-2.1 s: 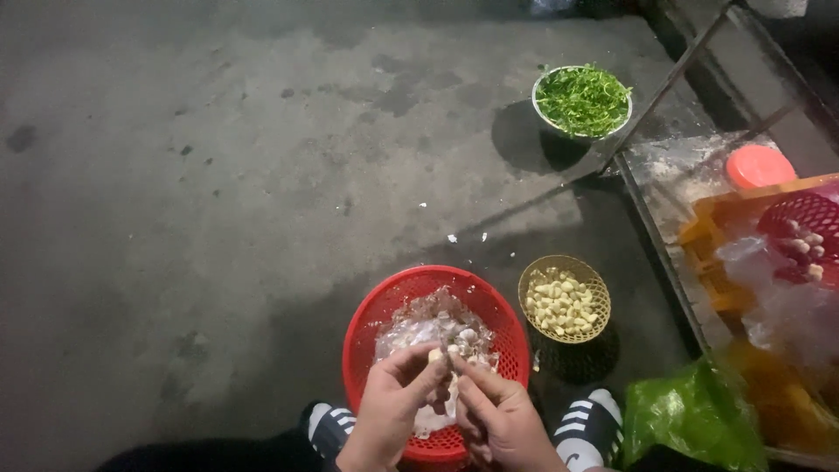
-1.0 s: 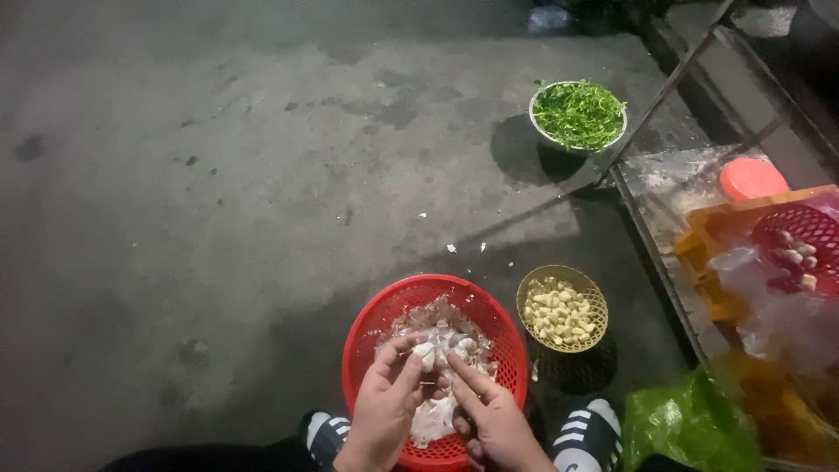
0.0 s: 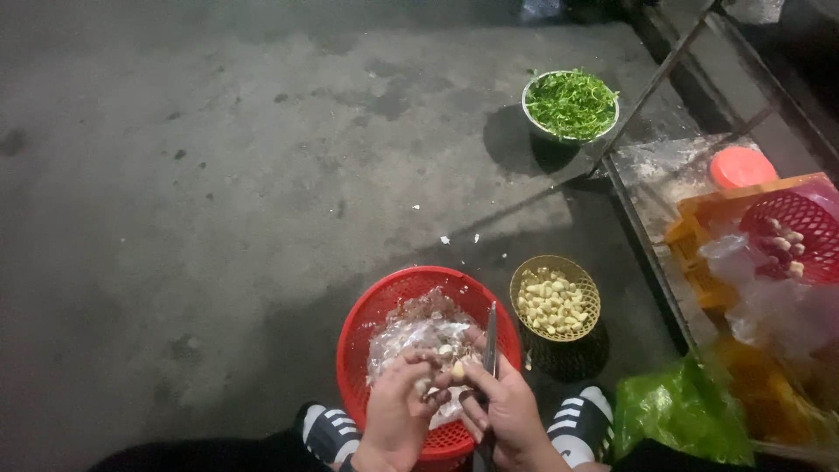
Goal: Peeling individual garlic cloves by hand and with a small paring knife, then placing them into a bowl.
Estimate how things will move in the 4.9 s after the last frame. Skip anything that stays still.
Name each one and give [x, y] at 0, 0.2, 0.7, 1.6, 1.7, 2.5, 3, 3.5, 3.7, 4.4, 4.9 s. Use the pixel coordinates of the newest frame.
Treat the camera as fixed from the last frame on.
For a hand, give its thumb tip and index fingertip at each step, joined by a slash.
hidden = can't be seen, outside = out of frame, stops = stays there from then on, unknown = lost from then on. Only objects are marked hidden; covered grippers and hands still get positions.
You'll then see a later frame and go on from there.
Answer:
small paring knife: [490, 349] [488, 349] [463, 354] [442, 378] [441, 377] [446, 374] [443, 378] [442, 381] [445, 379] stops
garlic clove: [458, 372] [453, 373] [423, 356] [423, 362] [424, 362] [428, 365] [424, 361] [424, 362] [427, 364] [425, 363] [427, 355]
left hand: [433, 368]/[434, 357] [461, 385]/[461, 359] [432, 362]/[436, 345] [428, 372]/[433, 341] [428, 373]/[433, 341] [433, 372]/[435, 345] [431, 371]/[433, 340] [428, 375]/[434, 340] [430, 377]/[436, 343] [431, 375]/[438, 351] [430, 364]/[434, 346]
right hand: [466, 364]/[463, 333] [464, 364]/[464, 336] [461, 371]/[454, 330] [444, 398]/[429, 354] [444, 397]/[431, 354] [447, 390]/[434, 351] [445, 402]/[433, 349] [446, 399]/[432, 354] [447, 396]/[433, 351] [449, 389]/[434, 352] [454, 380]/[436, 349]

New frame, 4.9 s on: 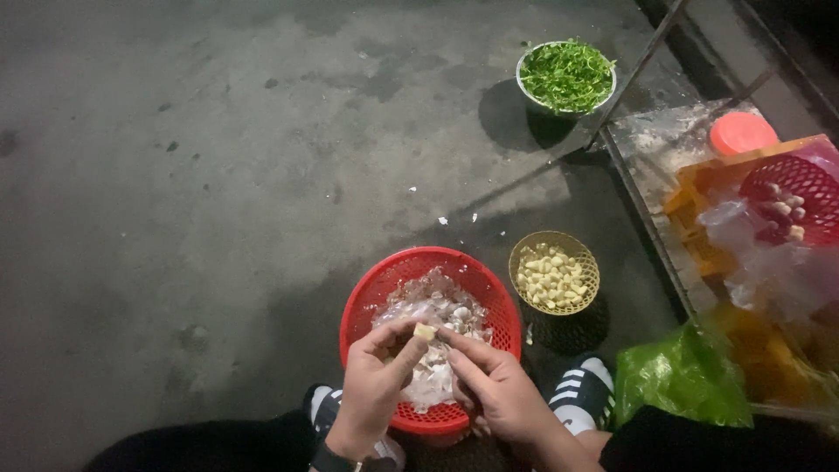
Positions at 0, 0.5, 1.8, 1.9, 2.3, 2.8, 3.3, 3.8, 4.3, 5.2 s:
small paring knife: [444, 349] [447, 348] [460, 343] [457, 338] [451, 343] [442, 353] [452, 337] [445, 347] [459, 336] [446, 348]
right hand: [452, 355]/[433, 326] [455, 352]/[432, 325] [461, 346]/[449, 314] [456, 352]/[444, 314] [452, 355]/[440, 319] [444, 365]/[430, 330] [456, 351]/[440, 319] [444, 361]/[427, 325] [460, 348]/[446, 313] [445, 364]/[427, 324]

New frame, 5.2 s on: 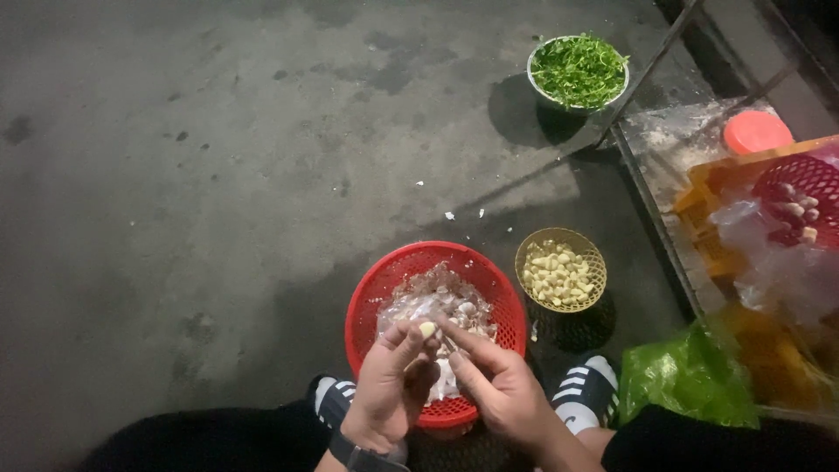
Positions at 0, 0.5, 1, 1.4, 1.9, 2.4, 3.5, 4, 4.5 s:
left hand: [421, 328]/[426, 325] [423, 325]/[429, 330] [422, 324]/[428, 325] [421, 326]/[427, 322] [422, 326]/[429, 330] [432, 334]/[433, 322] [439, 324]/[439, 313] [548, 243]/[554, 265] [464, 307]/[470, 293]
right hand: [451, 359]/[434, 319] [451, 361]/[434, 324] [458, 353]/[439, 322] [451, 364]/[434, 319] [452, 358]/[435, 327] [454, 361]/[438, 320] [456, 336]/[454, 352] unknown

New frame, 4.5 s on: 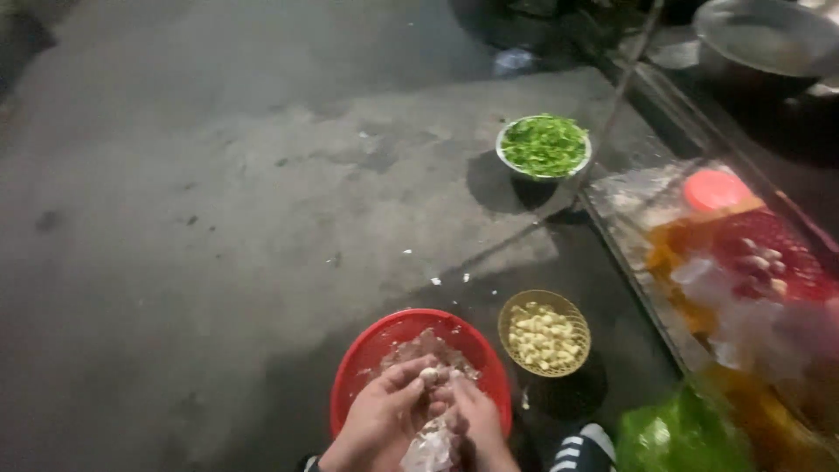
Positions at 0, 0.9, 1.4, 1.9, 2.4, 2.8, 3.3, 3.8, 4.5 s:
small paring knife: hidden [445, 394] [397, 401] [399, 407] [395, 411] [395, 411] [397, 416] [401, 415] [417, 398]
garlic clove: [429, 375] [408, 408] [384, 390] [384, 397] [382, 397] [381, 398] [380, 400] [382, 400] [399, 391]
left hand: [425, 380]/[434, 364] [409, 414]/[418, 407] [383, 393]/[390, 369] [379, 398]/[397, 381] [377, 399]/[396, 379] [376, 401]/[394, 377] [377, 405]/[391, 376] [381, 404]/[391, 373] [402, 418]/[392, 372]
right hand: [449, 392]/[441, 393] [417, 402]/[414, 389] [402, 416]/[390, 377] [402, 421]/[389, 388] [398, 424]/[383, 391] [397, 429]/[383, 388] [399, 435]/[389, 388] [397, 427]/[389, 392] [413, 410]/[407, 381]

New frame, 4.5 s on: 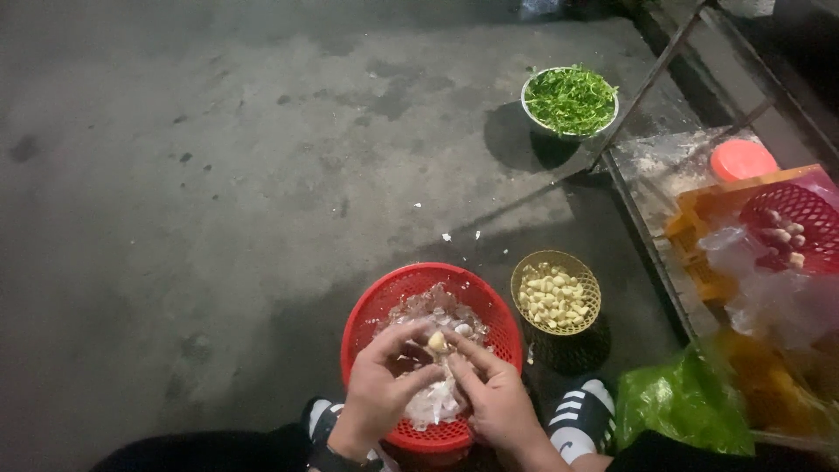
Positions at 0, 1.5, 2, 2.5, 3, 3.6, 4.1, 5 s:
small paring knife: [454, 350] [448, 366] [440, 363] [443, 363] [446, 361] [458, 358] [450, 356] [440, 354]
garlic clove: [437, 342] [425, 341] [418, 339] [422, 341] [419, 338] [415, 332] [429, 340] [426, 338]
left hand: [443, 369]/[430, 323] [429, 346]/[440, 339] [424, 344]/[428, 336] [418, 342]/[429, 333] [415, 335]/[424, 327] [409, 334]/[416, 323] [430, 346]/[426, 332] [430, 349]/[431, 328]
right hand: [451, 362]/[442, 333] [453, 361]/[434, 334] [447, 370]/[431, 340] [449, 366]/[428, 345] [454, 364]/[434, 338] [457, 360]/[448, 331] [451, 362]/[435, 342] [440, 369]/[430, 332]

